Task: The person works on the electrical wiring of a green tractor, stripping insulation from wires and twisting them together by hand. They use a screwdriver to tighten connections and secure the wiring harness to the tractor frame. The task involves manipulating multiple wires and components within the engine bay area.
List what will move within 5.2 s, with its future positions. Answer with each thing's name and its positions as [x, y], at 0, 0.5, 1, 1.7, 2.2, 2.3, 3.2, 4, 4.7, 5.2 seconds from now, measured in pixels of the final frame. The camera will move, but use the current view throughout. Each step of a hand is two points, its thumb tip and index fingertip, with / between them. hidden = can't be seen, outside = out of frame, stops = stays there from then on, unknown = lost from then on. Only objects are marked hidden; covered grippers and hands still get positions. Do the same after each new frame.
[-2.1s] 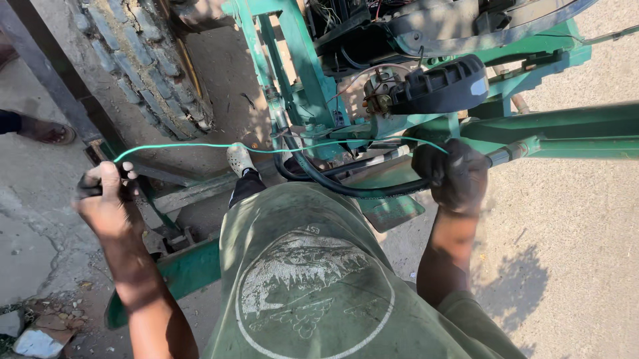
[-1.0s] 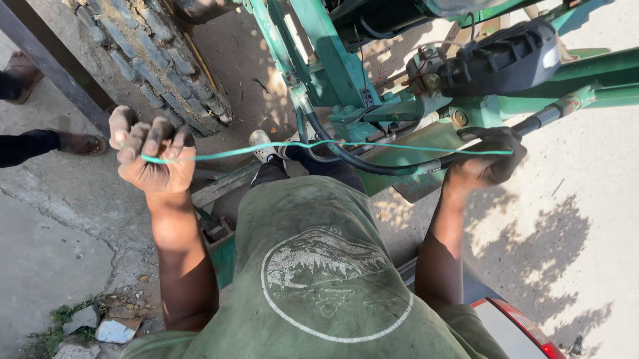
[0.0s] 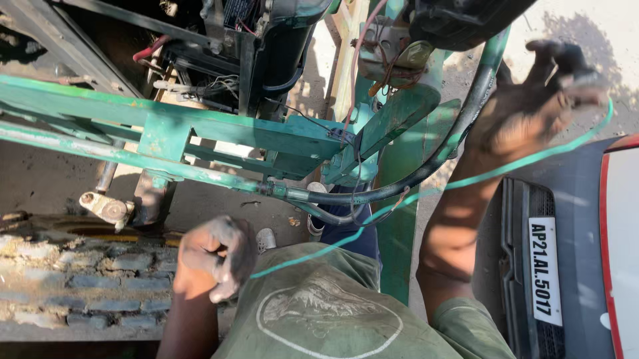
green wire: [434, 189] [438, 302] [348, 303] [330, 251] [327, 254] [334, 253] [320, 243] [319, 279] [295, 273] [320, 277]
pinkish-red wire: [357, 50] [357, 50] [357, 50] [352, 78] [358, 80] [357, 79] [351, 109] [350, 108] [349, 106] [350, 84]
thin black wire: [357, 184] [357, 184] [341, 168] [324, 160] [327, 168] [328, 168] [325, 143] [324, 130] [324, 149] [320, 146]
left hand: [218, 275]/[223, 263] [344, 241]/[321, 191] [304, 199]/[304, 193] [340, 150]/[340, 137] [348, 160]/[354, 145] [347, 164]/[355, 146] [343, 144]/[341, 129] [322, 127]/[322, 141] [343, 137]/[339, 130] [335, 139]/[341, 141]
right hand: [587, 114]/[586, 70] [457, 288]/[452, 276] [422, 234]/[412, 257] [358, 140]/[360, 124] [371, 134]/[361, 131] [371, 132]/[360, 130] [350, 161]/[375, 147] [348, 154]/[370, 148] [342, 162]/[369, 146] [351, 167]/[370, 147]

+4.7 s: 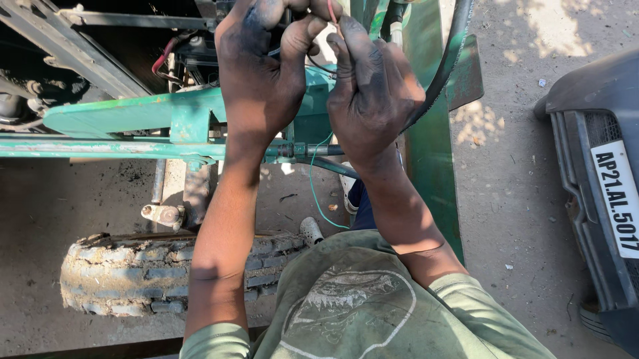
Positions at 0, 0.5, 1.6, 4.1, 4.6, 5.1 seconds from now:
green wire: [313, 170] [339, 178] [314, 180] [253, 110] [248, 106] [243, 102]
pinkish-red wire: [332, 12] outside outside outside stops
thin black wire: [319, 65] [314, 62] [310, 73] [313, 32] stops
right hand: [329, 47]/[350, 25] [342, 59]/[357, 39] [337, 71]/[332, 67] outside unknown

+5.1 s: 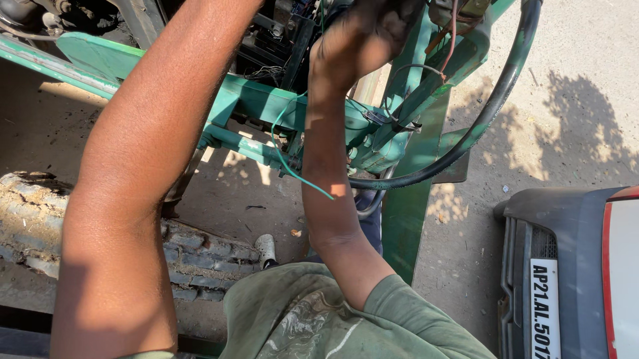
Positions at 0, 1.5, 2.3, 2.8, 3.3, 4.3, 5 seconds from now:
green wire: [290, 104] [293, 96] [260, 93] [267, 132] [272, 166] [342, 99] [312, 105]
right hand: outside/[369, 2] [364, 13]/[373, 17] [392, 17]/[375, 17] [314, 190]/[310, 173] [309, 200]/[310, 193] [441, 120]/[446, 119] [439, 124]/[449, 121]

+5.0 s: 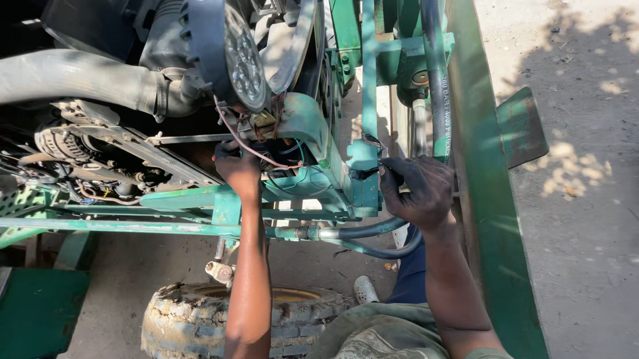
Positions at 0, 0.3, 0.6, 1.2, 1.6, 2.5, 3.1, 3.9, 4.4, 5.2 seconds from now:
green wire: [303, 175] [278, 175] [283, 172] [286, 176] [287, 178] [287, 177] [287, 176] [296, 174] [300, 160] [297, 168]
pinkish-red wire: [245, 146] [245, 146] [245, 146] [245, 146] [245, 146] [245, 146] [245, 146] [245, 146] [245, 146] [284, 139]
thin black wire: [276, 175] [276, 175] [276, 175] [276, 175] [276, 175] [276, 175] [276, 175] [276, 175] [276, 175] [314, 188]
round LED work lamp: [228, 55] [228, 55] [228, 55] [228, 55] [228, 55] [228, 55] [228, 55] [236, 58] [238, 76] [238, 76]
left hand: [245, 137]/[242, 145] [240, 149]/[218, 149] [240, 150]/[221, 137] [242, 141]/[224, 135] [248, 142]/[226, 139] [247, 143]/[234, 141] [241, 149]/[237, 157] [244, 139]/[239, 134] [249, 160]/[220, 155] [249, 224]/[220, 178]
right hand: [383, 166]/[387, 162] [395, 162]/[402, 153] [396, 160]/[403, 154] [395, 162]/[400, 157] [394, 163]/[401, 157] [391, 166]/[399, 161] [404, 151]/[410, 103] [252, 115]/[211, 49] [296, 194]/[320, 143] [338, 158]/[335, 176]

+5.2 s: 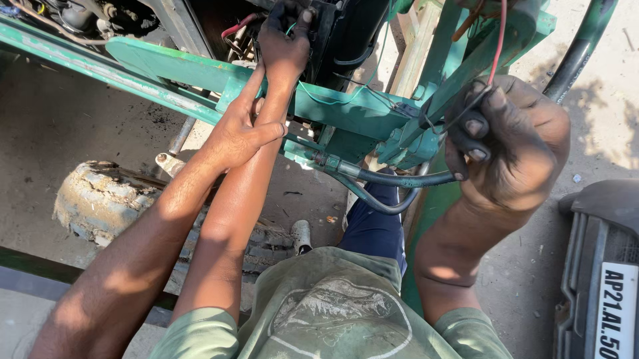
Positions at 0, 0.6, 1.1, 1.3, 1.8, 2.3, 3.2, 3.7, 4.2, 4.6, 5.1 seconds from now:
green wire: [359, 90] [432, 158] [436, 141] [433, 135] [415, 160] [369, 108] [373, 107] [369, 109] [397, 134] [402, 134] [408, 142]
pinkish-red wire: [500, 40] hidden hidden hidden [506, 11] stops
thin black wire: [454, 118] [445, 102] [438, 88] stops
left hand: [280, 130]/[261, 61] [334, 170]/[339, 170] [301, 227]/[298, 213] [339, 170]/[341, 176] [347, 178]/[350, 189] [343, 174]/[343, 183] [341, 172]/[342, 179] [342, 172]/[342, 184] [330, 170]/[332, 181] [335, 169]/[336, 180] [334, 167]/[332, 173]
right hand: [517, 94]/[477, 114] [515, 112]/[510, 120] [492, 107]/[492, 114] [488, 107]/[487, 116] [478, 109]/[477, 122] [485, 113]/[491, 121] [489, 108]/[489, 120] [461, 195]/[496, 167] [589, 103]/outside [547, 94]/[558, 91] [552, 94]/[537, 107]

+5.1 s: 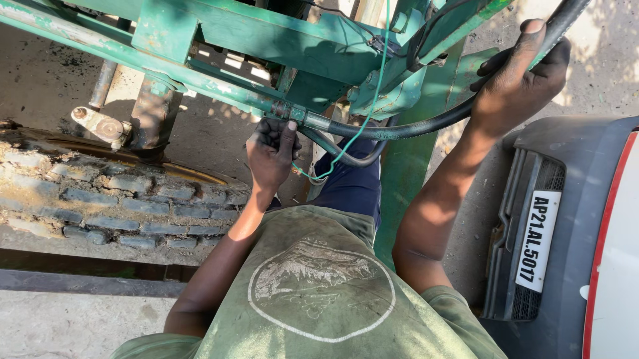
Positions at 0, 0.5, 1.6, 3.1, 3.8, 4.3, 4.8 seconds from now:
green wire: [377, 90] [423, 116] [349, 65] [368, 64] [388, 48] outside outside
left hand: [293, 123]/[291, 130] [362, 84]/[362, 80] [349, 93]/[340, 96] [358, 84]/[354, 85] [284, 43]/[283, 30] outside outside
right hand: [544, 29]/[522, 46] [541, 30]/[520, 47] [525, 33]/[527, 37] outside outside outside outside

